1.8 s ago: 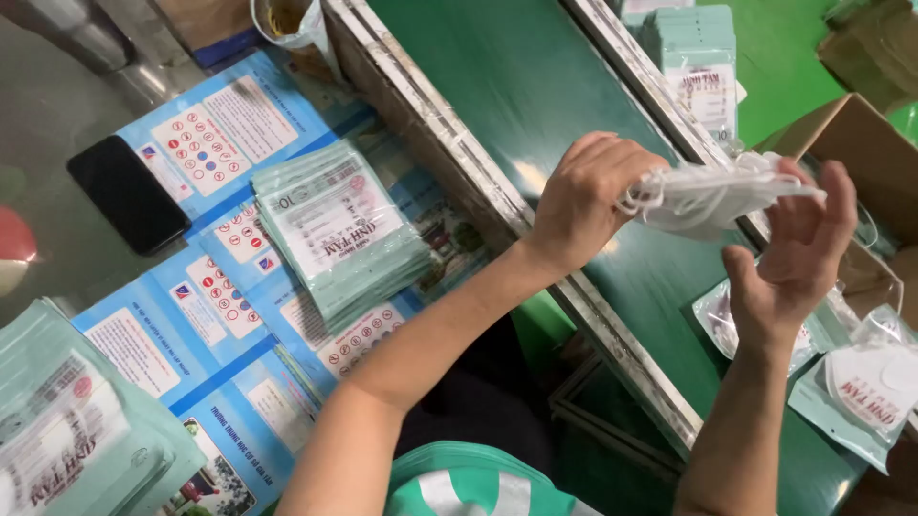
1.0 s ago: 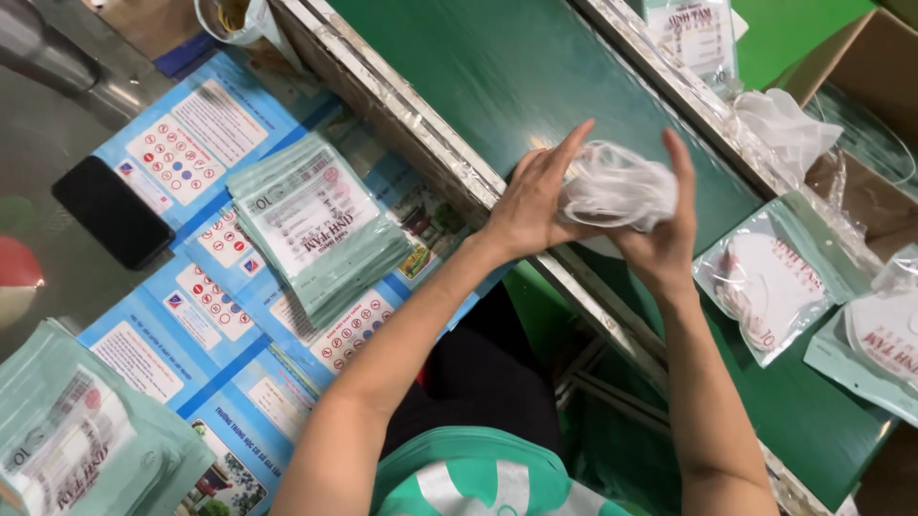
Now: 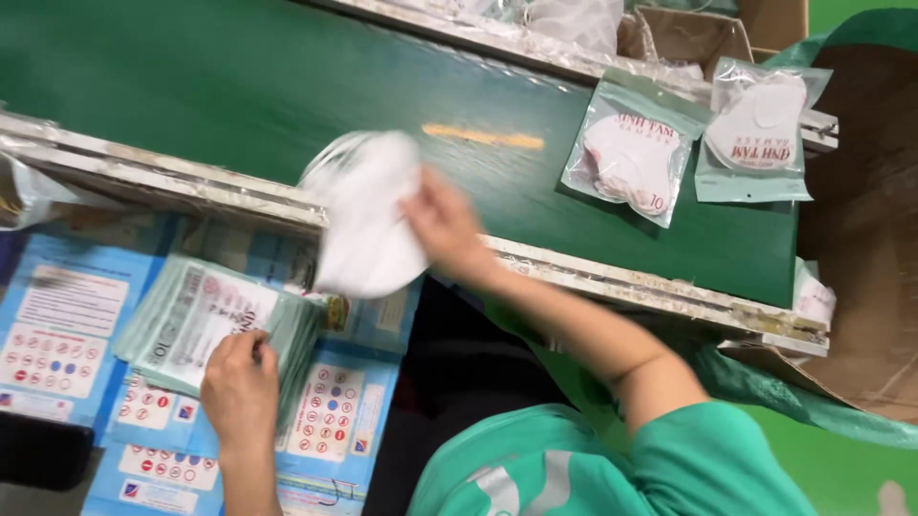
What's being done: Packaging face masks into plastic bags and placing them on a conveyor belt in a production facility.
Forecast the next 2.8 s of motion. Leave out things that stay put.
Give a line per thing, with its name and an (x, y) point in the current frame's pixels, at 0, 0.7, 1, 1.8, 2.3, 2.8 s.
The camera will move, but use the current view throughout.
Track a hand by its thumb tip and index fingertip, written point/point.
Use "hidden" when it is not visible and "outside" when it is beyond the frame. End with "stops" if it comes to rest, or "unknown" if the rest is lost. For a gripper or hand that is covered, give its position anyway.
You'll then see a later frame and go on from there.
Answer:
stack of white face masks: (366, 212) (296, 348) (297, 338) (210, 315) (296, 356) (353, 367)
mint-green printed plastic bag: (218, 330) (183, 356) (172, 259) (211, 322) (295, 352) (346, 355)
left hand: (261, 344)/(260, 336) (237, 354)/(227, 359) (251, 389)/(190, 406) (358, 341)/(345, 315) (289, 380)/(264, 369) (272, 382)/(269, 367)
right hand: (404, 203)/(400, 174) (300, 341)/(301, 318) (310, 302)/(306, 276) (316, 313)/(305, 313) (335, 350)/(325, 336) (366, 278)/(368, 281)

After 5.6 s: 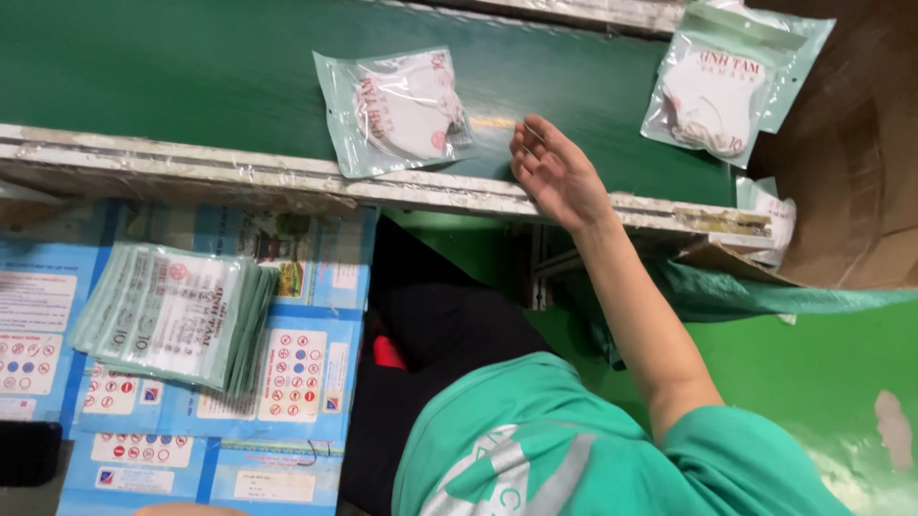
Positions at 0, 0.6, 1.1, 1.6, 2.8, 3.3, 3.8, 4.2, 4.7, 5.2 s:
stack of white face masks: outside outside outside outside (122, 112) (375, 85) (385, 109) (404, 91) (402, 80) (288, 300)
mint-green printed plastic bag: (179, 315) (179, 315) (179, 315) (179, 315) (179, 315) (179, 315) (179, 315) (179, 315) (195, 321) (170, 347)
sealed pack of white masks: (710, 90) (710, 90) (757, 94) hidden hidden hidden hidden hidden hidden hidden
sealed pack of white masks: (786, 57) (786, 57) (787, 76) hidden hidden hidden hidden hidden hidden hidden
right hand: (548, 131)/(529, 120) (561, 135)/(542, 126) (716, 75)/(738, 68) (476, 155)/(464, 128) (147, 118)/(67, 107) (357, 112)/(366, 11) (365, 167)/(359, 4) (377, 150)/(339, 82) (391, 93)/(390, 82) (251, 293)/(233, 290)

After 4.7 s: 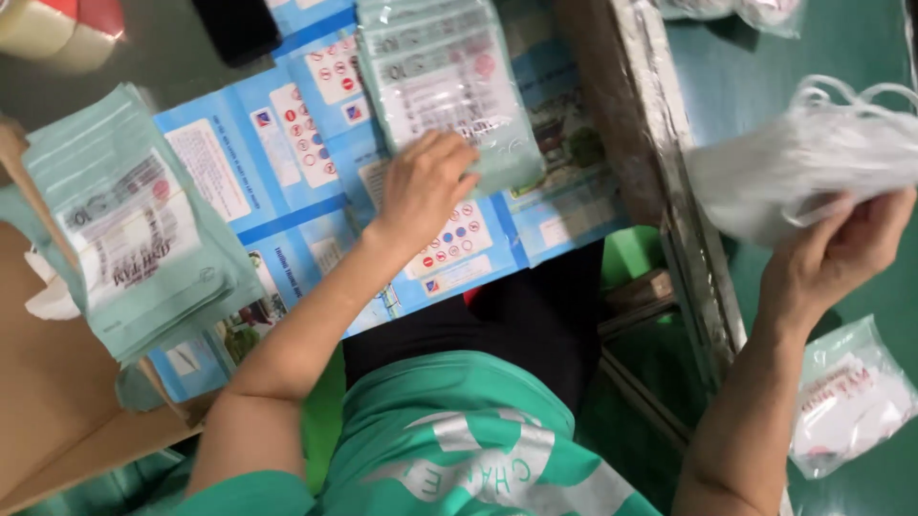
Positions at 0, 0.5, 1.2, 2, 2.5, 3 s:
stack of white face masks: (803, 165) (488, 168) (470, 120) (517, 149) (569, 161) (582, 203)
mint-green printed plastic bag: (452, 100) (421, 94) (461, 73) (502, 54) (555, 138) (580, 181)
left hand: (472, 179)/(473, 162) (483, 176)/(485, 147) (498, 187)/(499, 176) (493, 183)/(475, 143) (598, 272)/(594, 244) (542, 261)/(550, 233)
right hand: (838, 199)/(844, 186) (532, 158)/(522, 136) (518, 172)/(538, 149) (536, 208)/(515, 182) unknown

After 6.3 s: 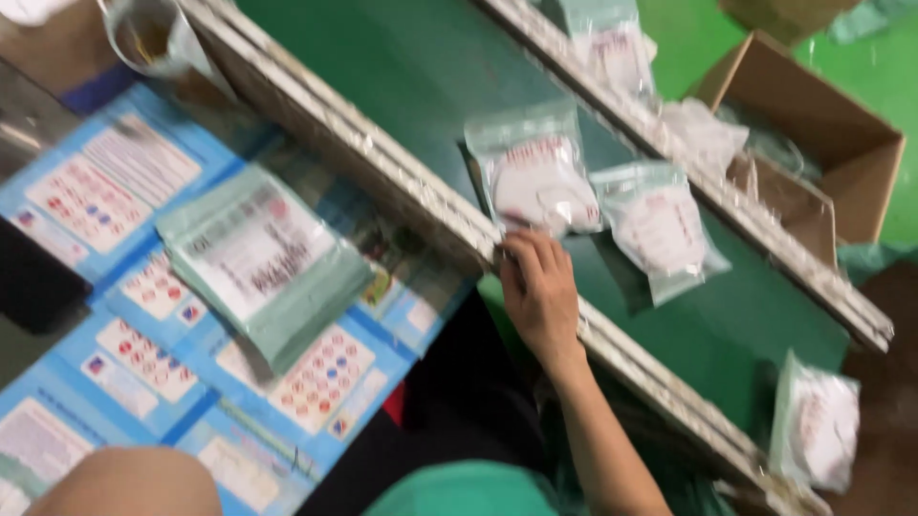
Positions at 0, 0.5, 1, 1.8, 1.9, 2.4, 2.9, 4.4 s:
stack of white face masks: hidden hidden outside (393, 17) (461, 98) (562, 231) (559, 223) (527, 197)
right hand: (508, 260)/(508, 241) (494, 272)/(493, 256) (507, 270)/(511, 251) (502, 252)/(506, 216) (505, 241)/(522, 169) (542, 262)/(581, 192) (526, 262)/(592, 168) (552, 214)/(555, 207)

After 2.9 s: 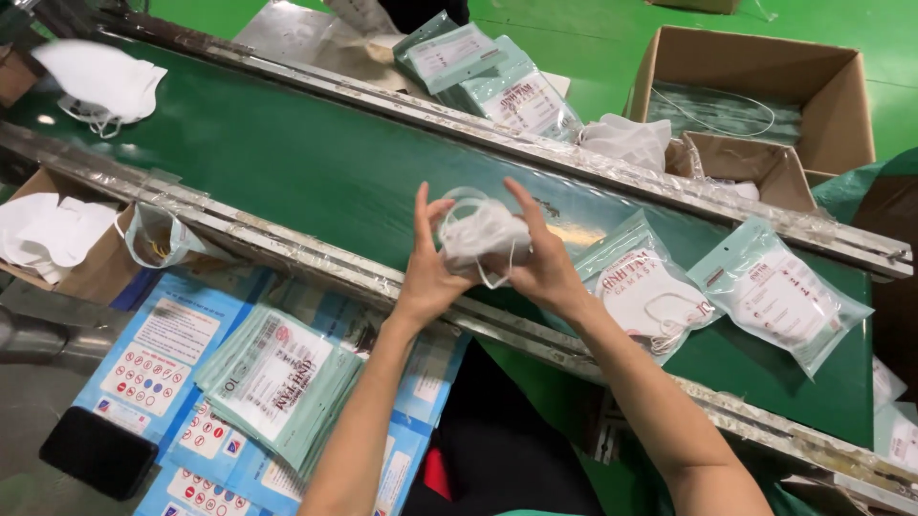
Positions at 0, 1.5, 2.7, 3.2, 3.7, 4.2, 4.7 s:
stack of white face masks: (482, 234) (473, 219) (338, 360) (297, 304) (368, 387) (365, 420) (373, 427)
mint-green printed plastic bag: (283, 384) (274, 349) (288, 312) (303, 300) (367, 381) (353, 410) (364, 414)
left hand: (495, 277)/(423, 185) (321, 376)/(320, 366) unknown
right hand: (478, 277)/(507, 178) (499, 228)/(502, 221) (348, 344)/(356, 315) (352, 348)/(338, 342) (380, 401)/(378, 379) (397, 353)/(394, 346) (394, 377)/(393, 369)

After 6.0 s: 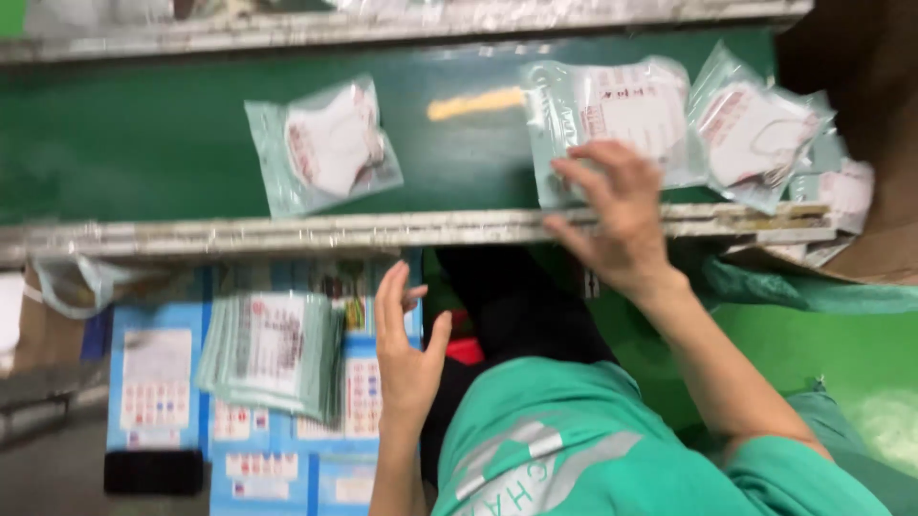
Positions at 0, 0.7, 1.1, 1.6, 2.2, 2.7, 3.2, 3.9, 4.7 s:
stack of white face masks: (757, 135) (757, 135) (757, 135) (800, 165) hidden hidden hidden hidden hidden
mint-green printed plastic bag: (753, 129) (753, 129) (753, 129) (808, 164) hidden hidden hidden hidden hidden
stack of white face masks: (631, 118) (653, 126) (653, 126) (742, 146) hidden hidden hidden hidden hidden
mint-green printed plastic bag: (614, 126) (637, 127) (637, 127) (718, 146) hidden hidden hidden hidden hidden
sealed pack of white masks: (324, 146) (346, 159) (539, 124) (764, 137) hidden hidden hidden hidden hidden
left hand: (445, 312)/(405, 262) (341, 206)/(284, 165) (515, 179)/(500, 123) (690, 192)/(706, 125) (517, 230)/(523, 205) (489, 228)/(493, 216) stops
right hand: (551, 214)/(565, 169) (564, 228)/(565, 205) (553, 231)/(559, 219) (552, 238)/(556, 222) (824, 92)/(830, 73) outside outside/(742, 5) (702, 0)/(731, 1) outside

